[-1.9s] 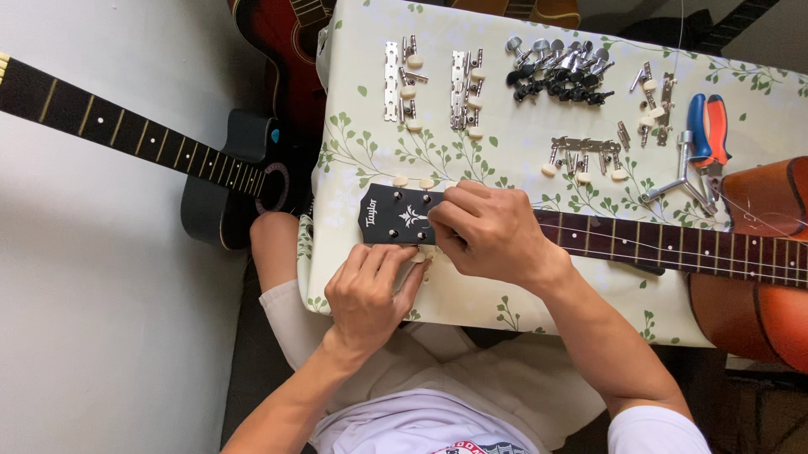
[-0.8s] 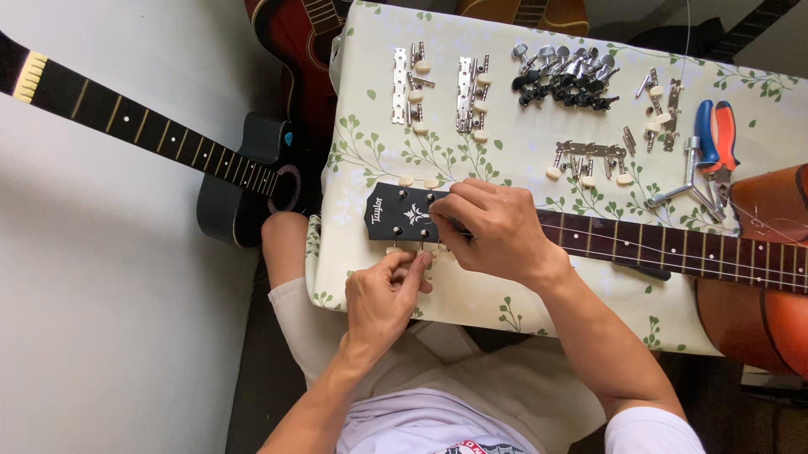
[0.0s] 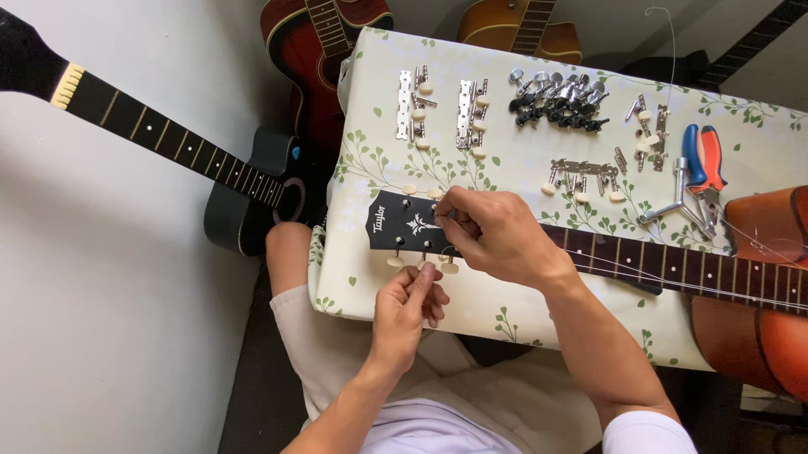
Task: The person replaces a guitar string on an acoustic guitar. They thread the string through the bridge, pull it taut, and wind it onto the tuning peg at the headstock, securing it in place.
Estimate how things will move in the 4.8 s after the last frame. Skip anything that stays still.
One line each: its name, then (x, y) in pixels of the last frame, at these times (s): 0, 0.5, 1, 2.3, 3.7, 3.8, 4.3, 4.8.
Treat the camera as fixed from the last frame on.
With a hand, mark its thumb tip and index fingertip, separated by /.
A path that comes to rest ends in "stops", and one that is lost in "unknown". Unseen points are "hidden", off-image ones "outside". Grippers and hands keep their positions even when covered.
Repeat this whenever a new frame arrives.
orange sunburst acoustic guitar: (641, 260) (649, 268) (653, 275) (642, 275) (618, 262) (617, 263) (620, 259) (628, 255)
thin silver guitar string: (568, 252) (577, 259) (582, 266) (572, 268) (547, 252) (544, 252) (545, 250) (484, 240)
left hand: (430, 268)/(443, 275) (432, 271)/(442, 288) (424, 271)/(420, 290) (411, 273)/(422, 283) (407, 256)/(411, 265) (410, 239)/(407, 232) (418, 222)/(413, 225) (415, 235)/(409, 235)
right hand: (446, 219)/(445, 218) (448, 222)/(447, 223) (449, 225)/(445, 226) (442, 224)/(438, 228) (429, 220)/(427, 220) (429, 221)/(426, 219) (428, 222)/(420, 223) (496, 242)/(488, 241)

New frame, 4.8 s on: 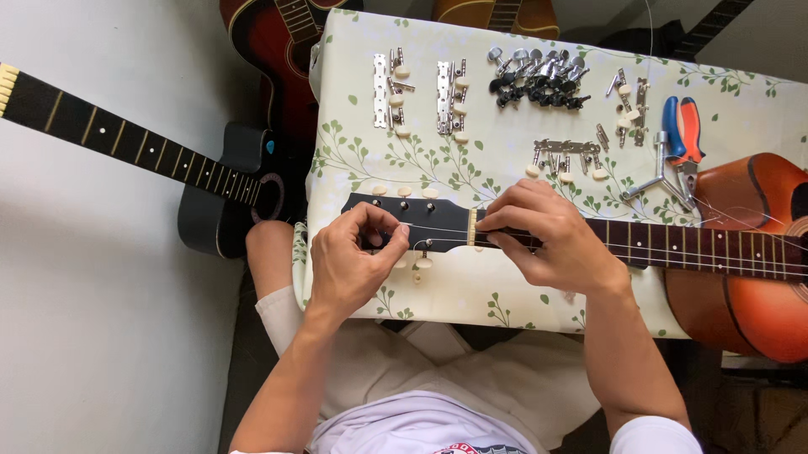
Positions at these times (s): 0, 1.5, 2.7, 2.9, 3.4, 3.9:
orange sunburst acoustic guitar: (619, 241) (594, 235) stops
thin silver guitar string: (472, 232) (526, 239) (522, 241) stops
left hand: (401, 231)/(395, 231) (392, 233)/(392, 235) (389, 233)/(389, 238) (390, 235)/(392, 239) (387, 234)/(390, 236) (382, 241)/(383, 242)
right hand: (485, 233)/(477, 233) (410, 228)/(414, 239) (406, 224)/(408, 233) (405, 228)/(397, 228) (407, 236)/(399, 228) (406, 237)/(397, 235)

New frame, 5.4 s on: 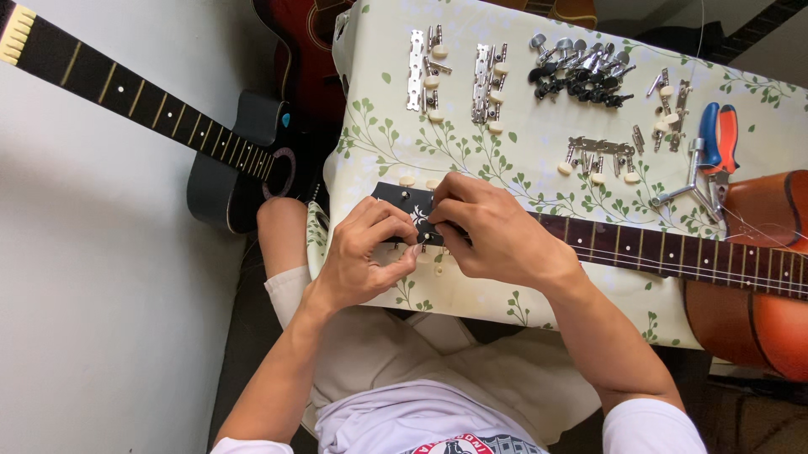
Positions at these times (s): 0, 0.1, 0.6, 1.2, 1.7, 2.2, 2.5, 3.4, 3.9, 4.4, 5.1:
thin silver guitar string: (574, 248) (574, 249) (570, 248) (558, 242) (559, 242) (632, 259) (631, 258) (632, 257) (684, 272) (593, 250) (550, 241)
right hand: (443, 223)/(446, 231) (441, 229)/(446, 233) (444, 231)/(438, 234) (430, 243)/(433, 235) (434, 246)/(434, 233) (435, 235)/(442, 223) (434, 233)/(439, 229) (440, 230)/(443, 236) (434, 237)/(440, 237) (443, 271)/(451, 245) (438, 237)/(443, 242)

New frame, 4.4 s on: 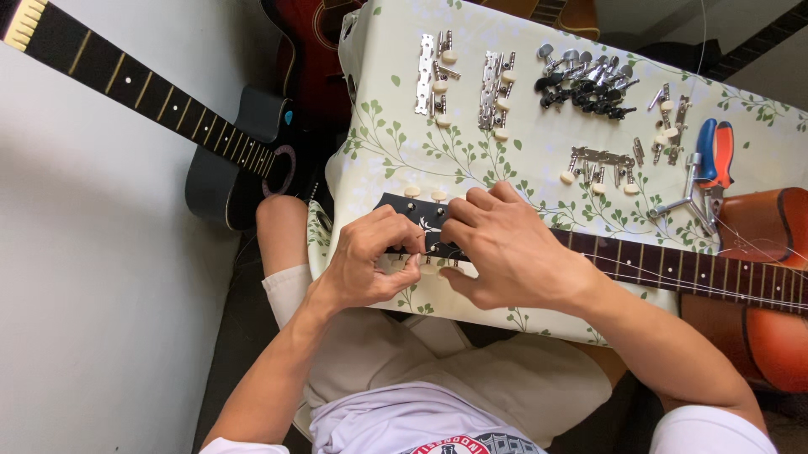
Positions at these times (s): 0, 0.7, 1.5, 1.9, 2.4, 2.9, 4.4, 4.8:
orange sunburst acoustic guitar: (641, 262) (636, 260) (673, 263) (666, 264) (654, 263) (654, 262) (685, 275) (667, 269)
thin silver guitar string: (600, 259) (557, 249) (522, 248) (576, 254) (564, 253) (565, 258) (586, 260) (577, 258)
left hand: (422, 253)/(414, 260) (419, 255)/(410, 261) (416, 256)/(410, 262) (420, 272)/(421, 267) (431, 249)/(438, 247) (433, 249)/(438, 248) (441, 248)/(448, 226) (448, 260)/(457, 223)
right hand: (449, 275)/(458, 249) (445, 241)/(449, 246) (544, 247)/(541, 247) (446, 274)/(461, 253) (444, 258)/(445, 260) (448, 260)/(449, 262) (524, 304)/(512, 297) (447, 271)/(419, 268)

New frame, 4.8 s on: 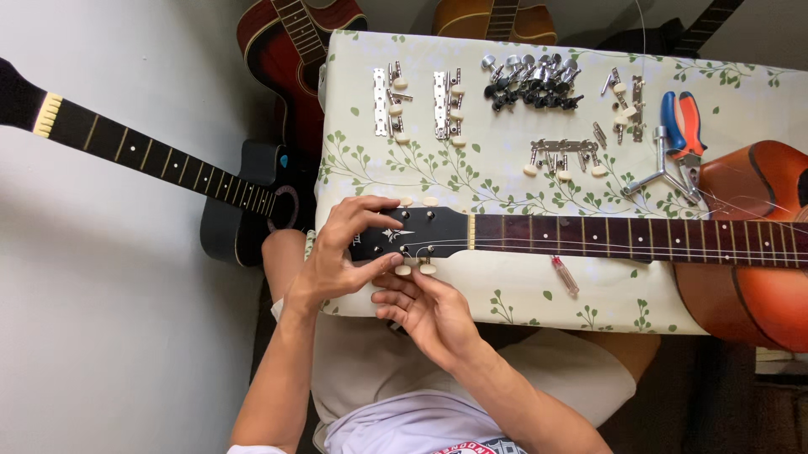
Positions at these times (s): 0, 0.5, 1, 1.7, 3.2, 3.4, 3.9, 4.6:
orange sunburst acoustic guitar: (609, 236) (607, 238) (608, 235) (627, 225) (610, 227) (600, 226) (589, 222) (593, 213)
thin silver guitar string: (533, 241) (535, 242) (536, 241) (549, 227) (460, 230) (458, 230) (518, 225) (533, 217)
left hand: (404, 257)/(405, 223) (406, 255)/(410, 245) (406, 253)/(410, 243) (371, 212)/(369, 176) (355, 256)/(332, 243) (393, 267)/(383, 264) (394, 257)/(396, 270) (399, 238)/(409, 251)
right hand: (414, 271)/(388, 271) (412, 271)/(387, 274) (407, 271)/(396, 275) (406, 268)/(409, 267) (494, 228)/(439, 202) (491, 235)/(442, 207) (395, 258)/(408, 240) (407, 220)/(415, 213)

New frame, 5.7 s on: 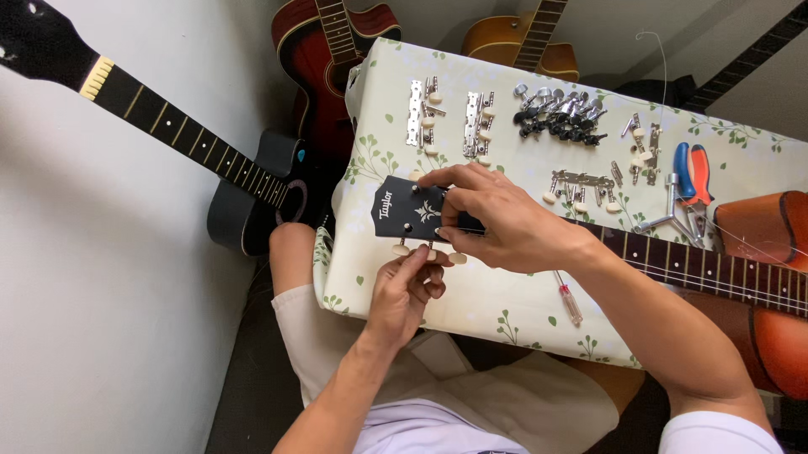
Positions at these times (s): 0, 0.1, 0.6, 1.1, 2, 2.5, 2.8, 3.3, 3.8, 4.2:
orange sunburst acoustic guitar: (648, 256) (648, 258) (643, 260) (651, 254) (644, 257) (652, 258) (670, 260) (672, 265) (678, 269) (665, 266)
thin silver guitar string: (631, 264) (633, 266) (620, 265) (570, 247) (570, 252) (576, 253) (591, 255) (593, 260) (599, 263) (587, 260)
left hand: (421, 247)/(437, 254) (418, 248)/(429, 252) (436, 254)/(427, 181) (448, 242)/(435, 185) (455, 237)/(435, 193) (459, 238)/(439, 193) (468, 238)/(447, 190) (471, 244)/(446, 193) (473, 248)/(447, 196) (466, 244)/(441, 195)
right hand: (446, 235)/(457, 235) (445, 238)/(458, 238) (439, 242)/(453, 241) (459, 302)/(449, 303) (420, 260)/(420, 266) (440, 260)/(425, 263) (443, 263)/(428, 267) (447, 262)/(424, 265) (448, 273)/(427, 275) (446, 268)/(424, 269)

